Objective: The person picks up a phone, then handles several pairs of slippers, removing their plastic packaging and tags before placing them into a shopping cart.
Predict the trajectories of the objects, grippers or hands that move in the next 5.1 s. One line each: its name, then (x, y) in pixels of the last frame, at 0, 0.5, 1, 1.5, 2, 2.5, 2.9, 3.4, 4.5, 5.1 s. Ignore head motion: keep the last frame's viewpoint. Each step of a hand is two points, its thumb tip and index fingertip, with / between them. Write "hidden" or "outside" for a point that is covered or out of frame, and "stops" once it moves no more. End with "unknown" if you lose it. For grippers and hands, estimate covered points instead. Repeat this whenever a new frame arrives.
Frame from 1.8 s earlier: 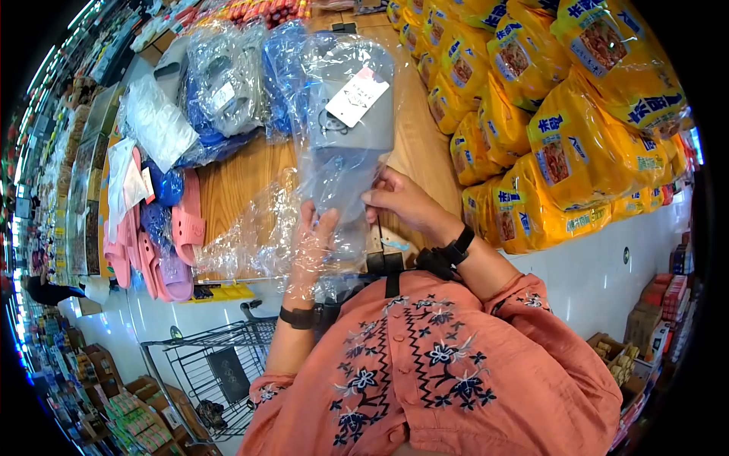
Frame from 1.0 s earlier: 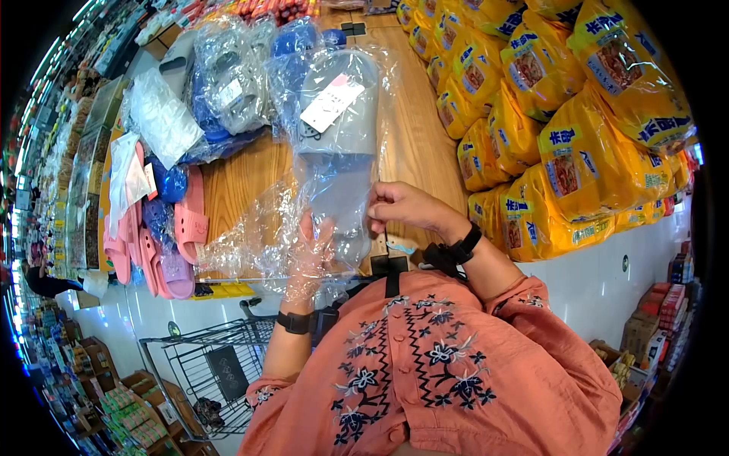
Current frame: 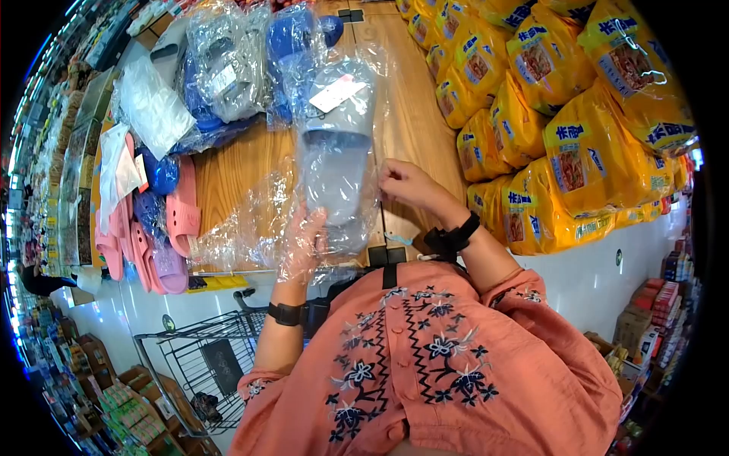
grey slipper with tag in clear plastic bag: (338, 154) (357, 175) (351, 170) (383, 165) (391, 158) (401, 150) (396, 144) (384, 135) (364, 131) (377, 143)
grey slipper with bear logo: hidden (312, 172) (312, 172) (312, 172) (330, 198) (306, 203) (228, 257) (291, 261) (316, 219) (288, 212)
left hand: (323, 210)/(319, 205) (334, 226)/(334, 224) (328, 225)/(328, 222) (364, 225)/(372, 232) (325, 230)/(310, 198) (282, 224)/(271, 195) (214, 307)/(222, 278) (260, 307)/(285, 283) (310, 241)/(344, 228) (263, 224)/(299, 239)
right hand: (382, 184)/(384, 185) (399, 143)/(393, 151) (411, 132)/(389, 143) (426, 127)/(387, 127) (434, 127)/(395, 123) (444, 121)/(398, 121) (440, 118)/(399, 115) (431, 107)/(391, 106) (410, 112)/(367, 110) (413, 113)/(378, 108)

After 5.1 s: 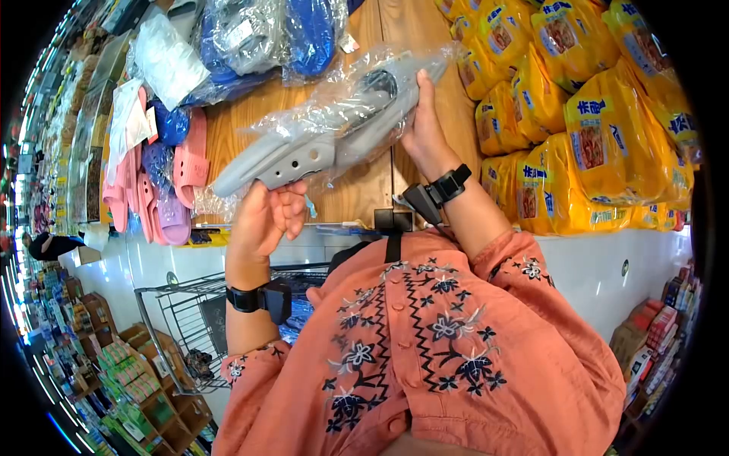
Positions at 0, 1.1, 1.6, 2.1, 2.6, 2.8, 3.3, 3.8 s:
grey slipper with tag in clear plastic bag: (390, 97) (387, 94) (386, 87) (389, 80) (393, 75) (402, 70) (383, 89) (334, 121)
grey slipper with bear logo: (290, 156) (343, 165) (351, 141) (367, 127) (375, 113) (381, 113) (364, 159) (343, 192)
left hand: (264, 169)/(300, 186) (336, 202)/(359, 210) (295, 207)/(278, 160) (325, 187)/(309, 157) (333, 168)/(321, 138) (333, 162)/(327, 137) (277, 160)/(300, 156) (317, 148)/(338, 144)
right hand: (429, 69)/(393, 64) (427, 79)/(378, 82) (426, 77)/(376, 75) (435, 71)/(383, 70) (431, 67)/(384, 66) (438, 65)/(394, 61) (423, 75)/(379, 75) (365, 94)/(332, 108)

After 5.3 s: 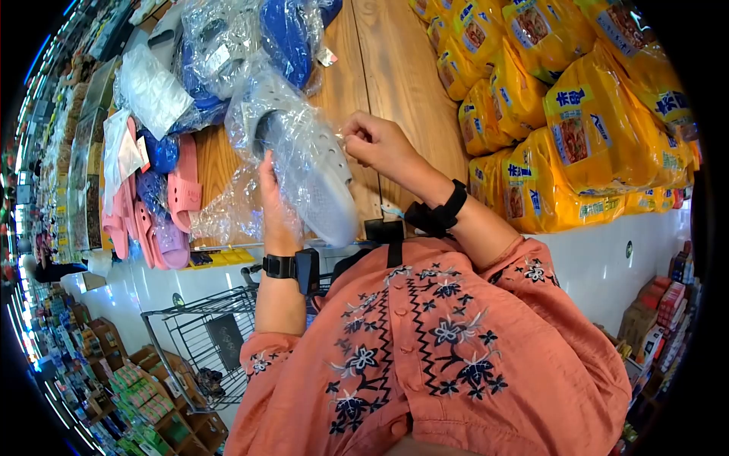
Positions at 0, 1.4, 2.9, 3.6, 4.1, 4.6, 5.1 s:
grey slipper with tag in clear plastic bag: (277, 128) (287, 123) (251, 142) (258, 133) (349, 105) (367, 103) (368, 112)
grey slipper with bear logo: (313, 177) (330, 162) (300, 142) (307, 170) (361, 150) (376, 148) (381, 157)
left hand: (279, 161)/(289, 138) (277, 144)/(303, 130) (245, 157)/(252, 144) (270, 159)/(275, 143) (194, 88)/(208, 96) (192, 62)/(224, 68) (213, 56)/(229, 56)
right hand: (348, 141)/(347, 142) (354, 162)/(346, 148) (387, 150)/(387, 156) (315, 168)/(308, 155) (371, 136)/(358, 129) (388, 136)/(376, 130) (389, 144)/(380, 140)

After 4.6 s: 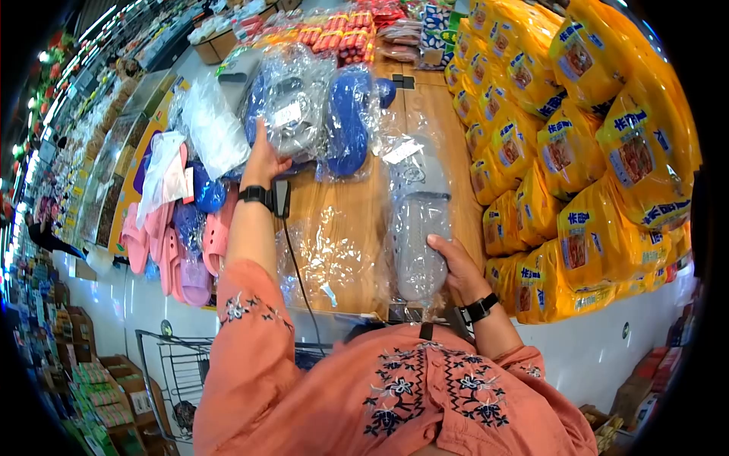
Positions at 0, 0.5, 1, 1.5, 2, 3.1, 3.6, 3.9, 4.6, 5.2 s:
grey slipper with tag in clear plastic bag: (418, 205) (418, 211) (413, 212) (375, 247) (284, 243) (265, 297) (248, 341) (270, 379) (298, 400) (304, 400)
grey slipper with bear logo: (419, 245) (424, 250) (412, 247) (391, 283) (321, 267) hidden (277, 345) (296, 380) (323, 402) (328, 402)
bagged pair of grey slippers: (293, 105) (301, 111) (296, 157) (237, 349) (285, 390) (324, 389) (270, 426) (278, 427) (302, 431) (302, 426)
left hand: (265, 118)/(289, 133) (284, 118)/(296, 123) (272, 173)/(281, 167) (262, 383)/(254, 382) (298, 436)/(286, 426) (318, 431)/(306, 417) (282, 448)/(283, 440) (291, 446)/(295, 440) (314, 440)/(318, 444) (323, 433)/(324, 437)
right hand: (432, 237)/(420, 229) (430, 243)/(420, 237) (427, 244)/(417, 234) (398, 297)/(393, 276) (311, 292)/(308, 258) (280, 335)/(279, 300) (257, 371)/(257, 349) (275, 399)/(277, 384) (306, 415)/(312, 405) (318, 411)/(322, 394)

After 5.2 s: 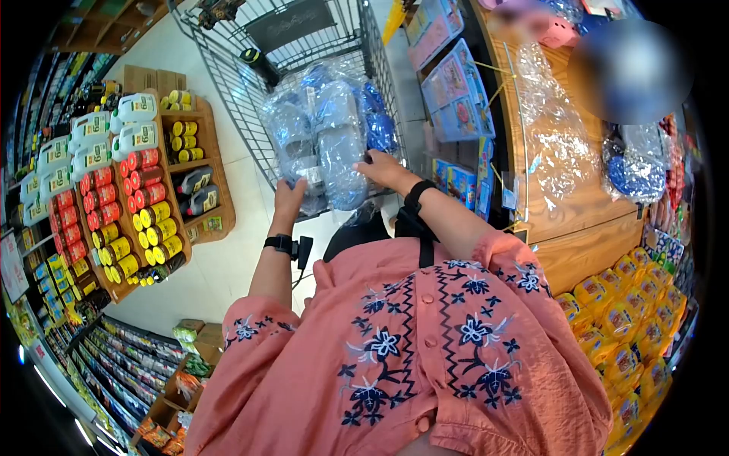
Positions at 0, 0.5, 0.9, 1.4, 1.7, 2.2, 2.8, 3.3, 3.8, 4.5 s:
bagged pair of blue slippers: (636, 177) (636, 177) (636, 177) (636, 177) (636, 177) (636, 177) (636, 177) (636, 177) (637, 177) (633, 194)
left hand: (305, 179)/(290, 180) (433, 170)/(419, 150) (469, 222)/(452, 199) (461, 229)/(445, 204) (457, 227)/(443, 203) (528, 239)/(532, 212) (630, 164)/(620, 145) (648, 149)/(643, 122) (656, 155)/(655, 130) (654, 172)/(650, 143)
right hand: (354, 168)/(368, 161) (442, 173)/(434, 171) (449, 188)/(446, 180) (450, 186)/(443, 180) (443, 189)/(436, 183) (527, 179)/(511, 171) (611, 236)/(602, 228) (624, 237)/(616, 230) (636, 210)/(622, 207) (638, 214)/(627, 205)

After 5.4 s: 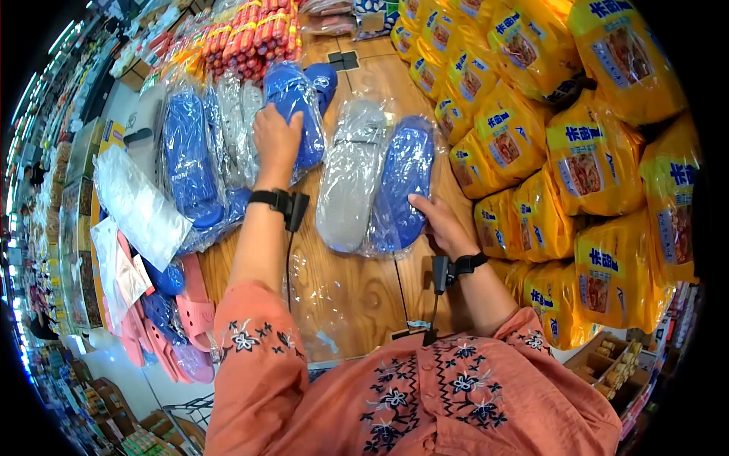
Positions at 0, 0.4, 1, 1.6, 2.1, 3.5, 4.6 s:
bagged pair of grey slippers: (351, 174) (351, 174) (351, 174) (351, 174) (345, 240) hidden outside
bagged pair of blue slippers: (403, 185) (405, 184) (404, 186) (403, 184) (405, 185) (317, 292) outside
bagged pair of blue slippers: (294, 117) (303, 114) (320, 105) (323, 109) (354, 163) (293, 419) outside
left hand: (297, 112)/(272, 107) (296, 95)/(280, 105) (324, 103)/(297, 78) (311, 108)/(297, 90) (341, 155)/(347, 156) (267, 435)/(246, 405) outside
right hand: (413, 198)/(407, 198) (413, 195)/(408, 194) (412, 197)/(407, 194) (415, 197)/(409, 196) (416, 198)/(410, 196) (348, 351)/(319, 328) outside

